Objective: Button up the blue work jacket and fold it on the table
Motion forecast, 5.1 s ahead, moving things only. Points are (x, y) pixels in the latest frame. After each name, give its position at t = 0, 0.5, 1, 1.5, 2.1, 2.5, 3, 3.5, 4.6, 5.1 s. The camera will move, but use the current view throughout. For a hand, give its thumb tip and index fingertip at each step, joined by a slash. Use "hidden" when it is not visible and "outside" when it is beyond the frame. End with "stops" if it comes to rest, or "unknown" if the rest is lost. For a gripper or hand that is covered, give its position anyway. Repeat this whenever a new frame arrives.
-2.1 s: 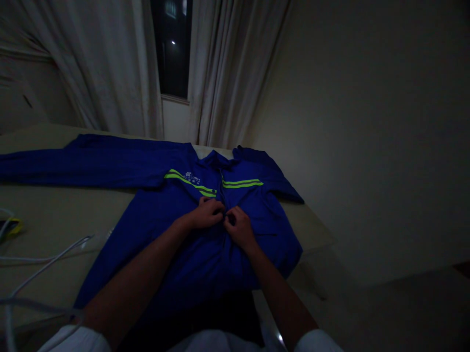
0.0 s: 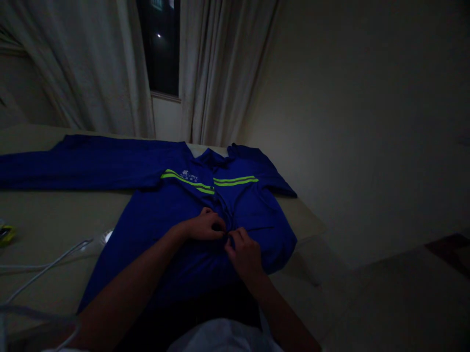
blue work jacket with green stripes: (210, 203) (209, 203) (209, 204) (209, 204) (210, 204) (209, 205) (210, 204) (212, 202) (207, 201) (201, 204)
left hand: (223, 235)/(221, 236) (224, 239)/(225, 238) (222, 243)/(223, 241) (222, 240)/(223, 241) (220, 241)/(223, 241) (224, 248)/(227, 235) (215, 231)/(216, 226) (225, 217)/(223, 216) unknown
right hand: (230, 240)/(227, 239) (233, 244)/(230, 240) (233, 245)/(229, 243) (230, 245)/(228, 244) (228, 243)/(230, 239) (231, 236)/(235, 234) (234, 267)/(235, 258) (219, 269)/(218, 253) (209, 196)/(212, 190) (208, 195)/(212, 192)

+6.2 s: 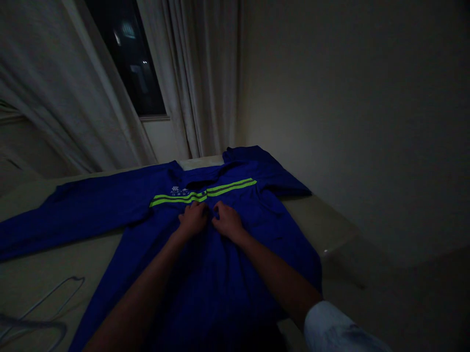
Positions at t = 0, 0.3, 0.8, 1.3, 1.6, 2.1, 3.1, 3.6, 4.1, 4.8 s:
blue work jacket with green stripes: (206, 219) (209, 225) (211, 225) (211, 227) (210, 228) (210, 225) (209, 229) stops
left hand: (205, 211)/(206, 210) (207, 212)/(211, 210) (209, 221)/(212, 218) (206, 216)/(210, 214) (205, 218)/(211, 212) (209, 212)/(210, 208) (206, 212)/(213, 205) (205, 213)/(207, 207) (209, 209)/(208, 213) (207, 209)/(208, 212)

